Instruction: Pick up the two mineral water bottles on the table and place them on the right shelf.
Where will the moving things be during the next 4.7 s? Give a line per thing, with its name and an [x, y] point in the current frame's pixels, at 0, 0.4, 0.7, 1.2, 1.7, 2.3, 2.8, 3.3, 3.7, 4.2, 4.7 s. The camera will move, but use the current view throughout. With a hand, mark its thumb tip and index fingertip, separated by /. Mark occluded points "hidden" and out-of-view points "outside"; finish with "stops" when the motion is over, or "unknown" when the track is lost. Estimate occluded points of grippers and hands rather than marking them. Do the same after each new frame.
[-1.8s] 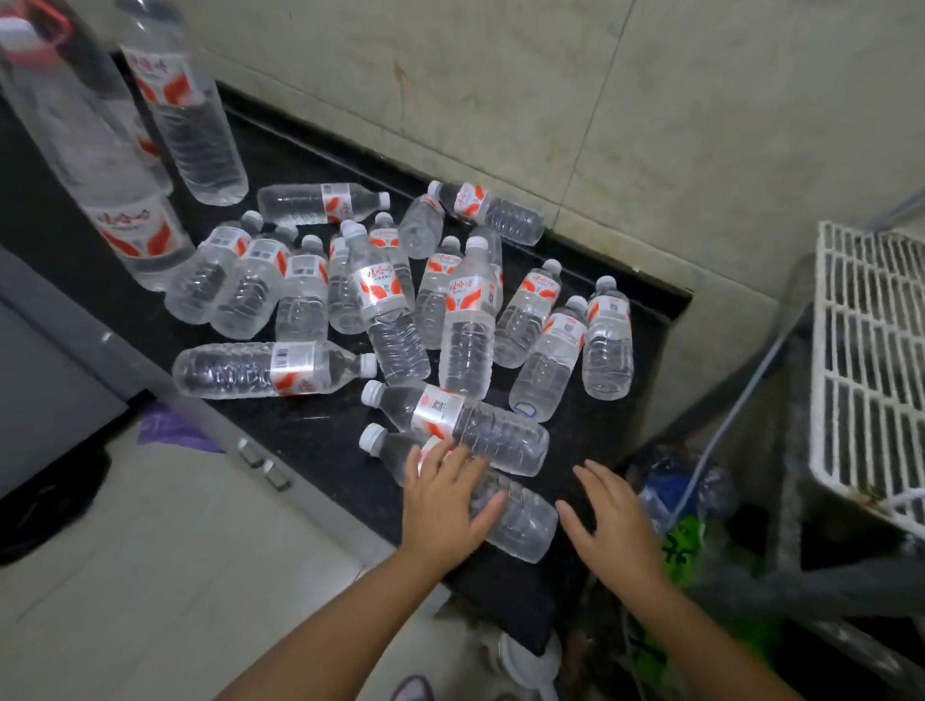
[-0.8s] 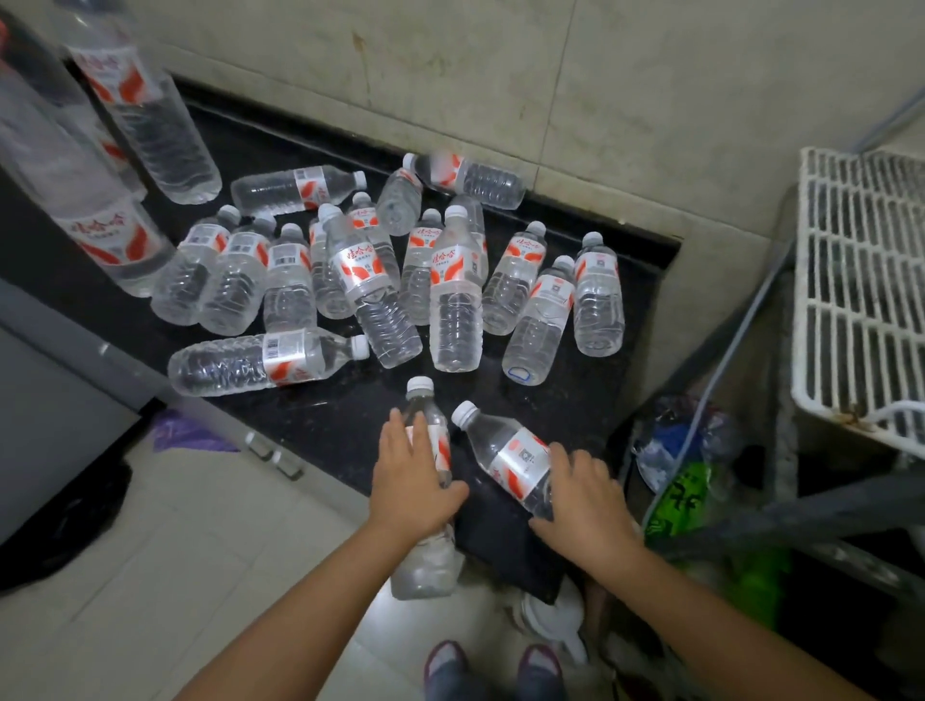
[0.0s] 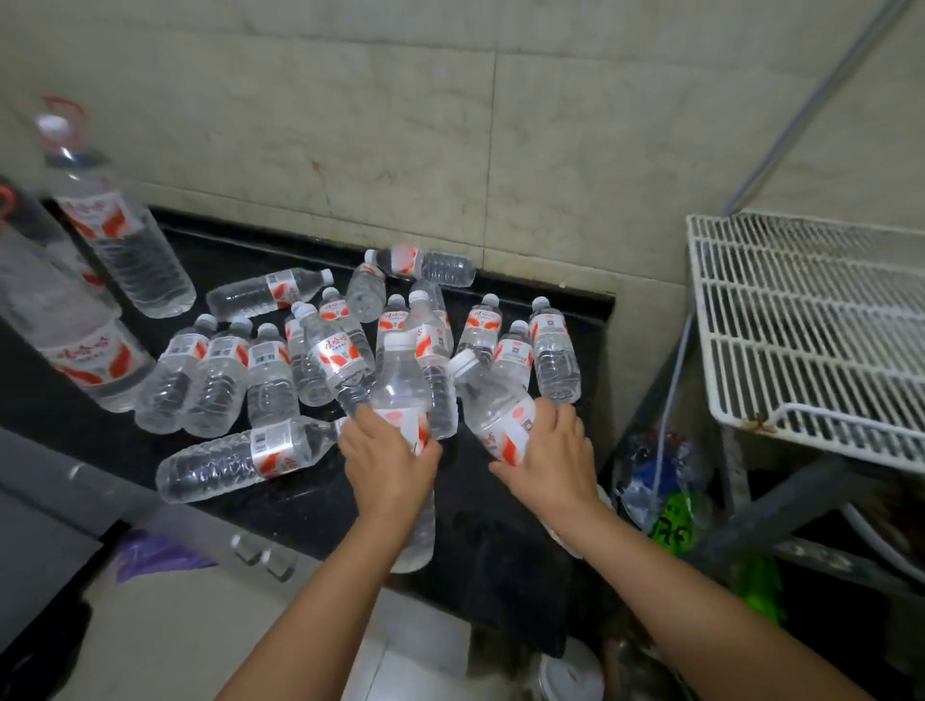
small water bottle with red-white label: [405, 455] [547, 174] [813, 85] [895, 141] [884, 152] [893, 154] [855, 143] [870, 139] [860, 138] stops
small water bottle with red-white label: [520, 445] [713, 157] outside outside outside outside outside outside [920, 148] stops
left hand: [429, 435]/[364, 404] [569, 192]/[493, 137] [828, 100]/[758, 40] [922, 136]/[859, 89] [915, 163]/[850, 110] outside/[863, 100] [906, 121]/[823, 104] [871, 186]/[849, 117] [859, 184]/[841, 119] [852, 181]/[839, 130] [599, 203]/[574, 173]
right hand: [485, 457]/[530, 397] [653, 175]/[756, 93] outside outside outside outside outside [909, 174]/outside [900, 173]/outside [908, 171]/outside [707, 164]/[718, 115]

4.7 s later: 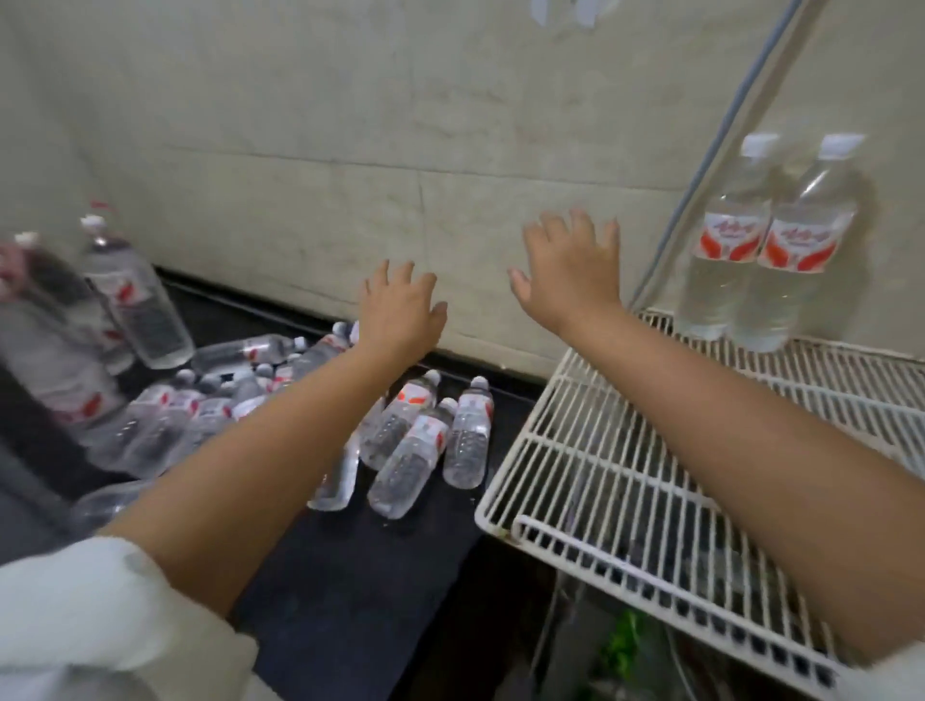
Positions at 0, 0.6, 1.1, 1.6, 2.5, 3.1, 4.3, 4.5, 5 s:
small water bottle with red-white label: [340, 455] [340, 455] [340, 444] [299, 567] [285, 528] [447, 271] [812, 282] [815, 282] [893, 252]
small water bottle with red-white label: [413, 460] [413, 460] [415, 465] [384, 573] [374, 553] [605, 275] outside outside outside
left hand: [439, 300]/[427, 272] [293, 459]/[296, 423] [347, 451]/[325, 414] [287, 597]/[293, 536] [302, 506]/[272, 462] [468, 271]/[415, 222] [876, 262]/[786, 207] [892, 242]/[845, 189] outside/[913, 165]
right hand: [518, 272]/[535, 229] [361, 451]/[386, 434] [387, 483]/[419, 447] [359, 663]/[384, 597] [351, 529]/[406, 493] [559, 260]/[665, 217] outside outside outside

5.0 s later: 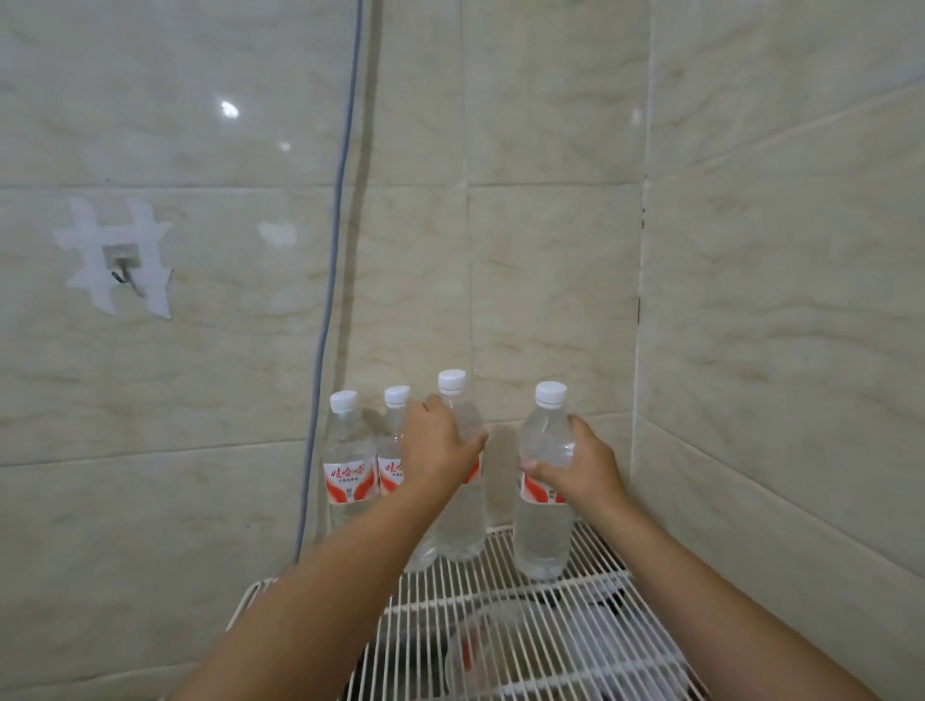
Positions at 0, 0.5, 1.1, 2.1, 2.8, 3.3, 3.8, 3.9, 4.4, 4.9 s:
small water bottle with red-white label: [545, 481] [523, 466] [522, 467] [506, 464] stops
left hand: [482, 427]/[440, 404] [488, 452]/[430, 397] [493, 453]/[467, 397] [448, 505]/[398, 439] [439, 516]/[405, 453] [168, 635]/[148, 575] outside unknown
right hand: [517, 462]/[543, 424] [500, 452]/[519, 416] [501, 449]/[519, 410] [488, 494]/[518, 452] [485, 508]/[523, 462] [270, 592]/[303, 526] outside outside outside outside

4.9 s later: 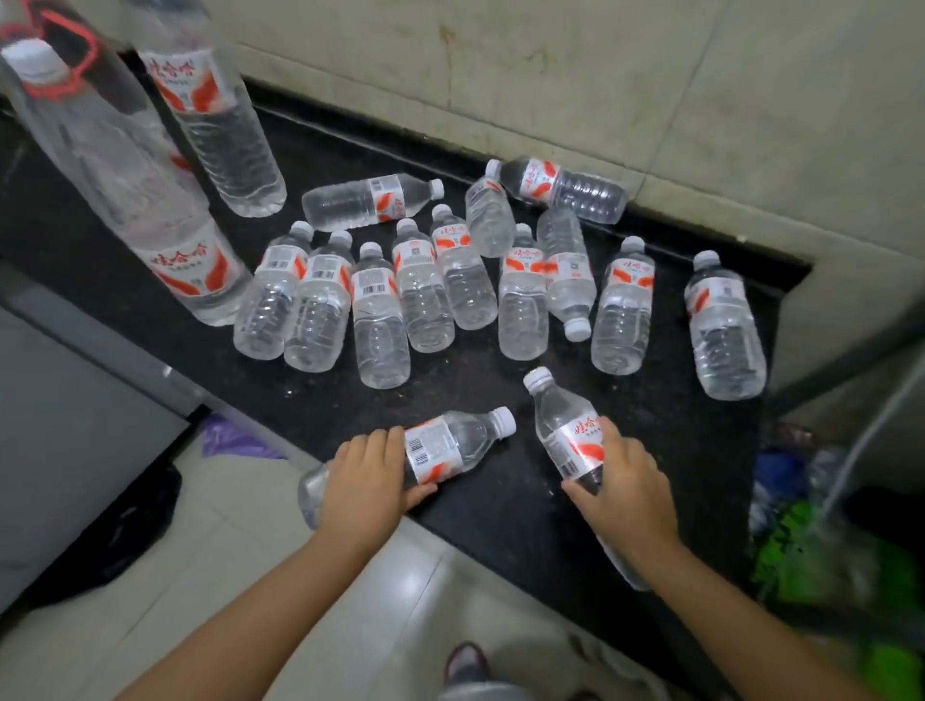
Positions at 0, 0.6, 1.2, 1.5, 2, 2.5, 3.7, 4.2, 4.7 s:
small water bottle with red-white label: [405, 463] [483, 496] [591, 346] outside outside outside outside outside outside
small water bottle with red-white label: [590, 474] [657, 536] [753, 408] outside outside outside outside outside outside
left hand: [427, 523]/[391, 465] [538, 496]/[508, 421] [639, 346]/[591, 268] outside outside outside outside outside outside
right hand: [559, 475]/[602, 410] [609, 520]/[676, 474] [720, 375]/[814, 346] outside outside outside outside outside outside

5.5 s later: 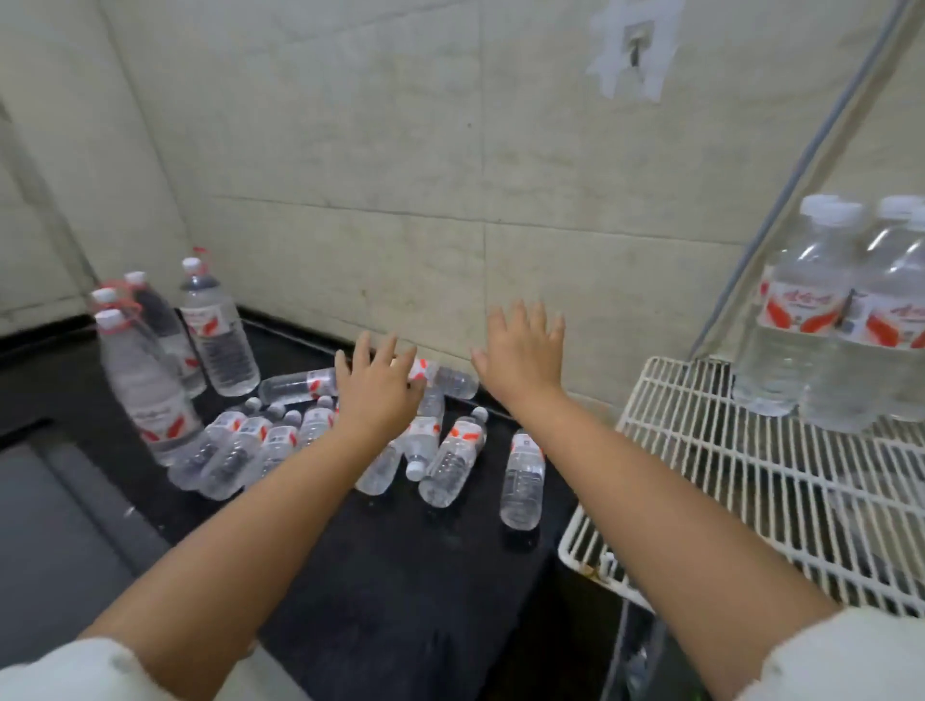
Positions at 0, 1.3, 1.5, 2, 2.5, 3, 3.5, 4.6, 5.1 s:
small water bottle with red-white label: [454, 458] [464, 460] [451, 484] [387, 558] [391, 561] [409, 390] [687, 324] outside outside
small water bottle with red-white label: [523, 474] [506, 481] [492, 508] [458, 580] [462, 589] [477, 384] outside outside outside
left hand: [420, 371]/[410, 340] [474, 471]/[469, 430] [457, 494]/[461, 451] [410, 560]/[416, 502] [413, 556]/[398, 507] [423, 387]/[394, 341] [723, 316]/[659, 256] outside outside
right hand: [475, 350]/[495, 309] [495, 508]/[538, 486] [482, 546]/[528, 521] [440, 592]/[501, 565] [449, 593]/[495, 564] [473, 379]/[521, 354] [858, 326]/outside outside outside

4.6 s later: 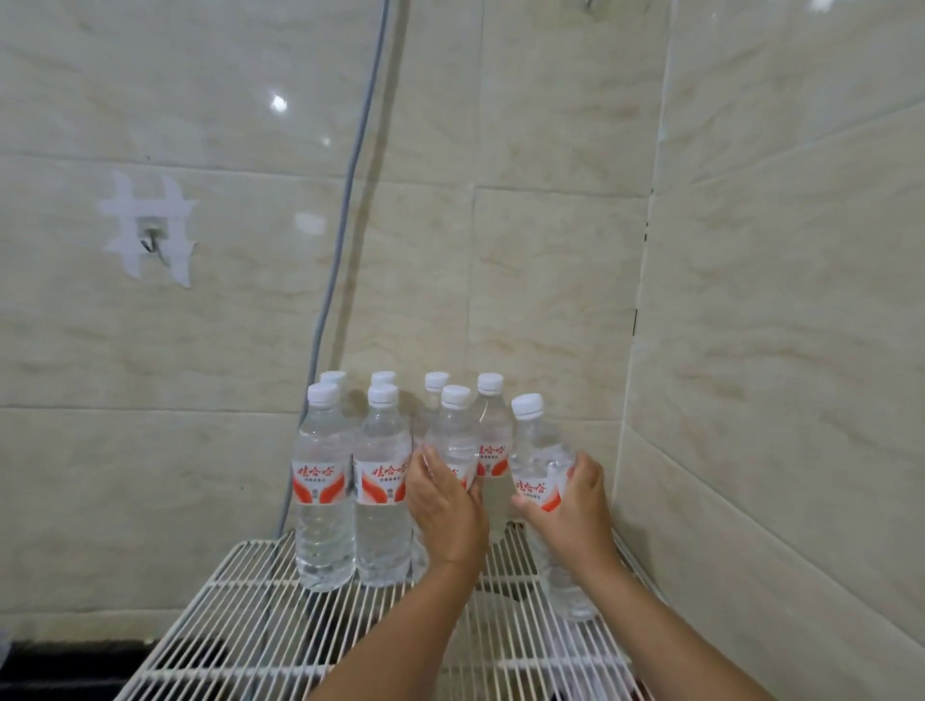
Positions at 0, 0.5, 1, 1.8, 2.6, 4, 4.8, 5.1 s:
small water bottle with red-white label: [551, 503] [497, 481] [494, 494] [494, 484] [494, 484] hidden hidden hidden
left hand: [483, 478]/[417, 440] [454, 520]/[427, 444] [453, 562]/[437, 471] [456, 562]/[438, 483] [342, 569]/[348, 492] outside unknown
right hand: [510, 495]/[559, 455] [470, 476]/[506, 427] [472, 539]/[519, 503] [481, 540]/[514, 491] [425, 545]/[445, 479] outside unknown

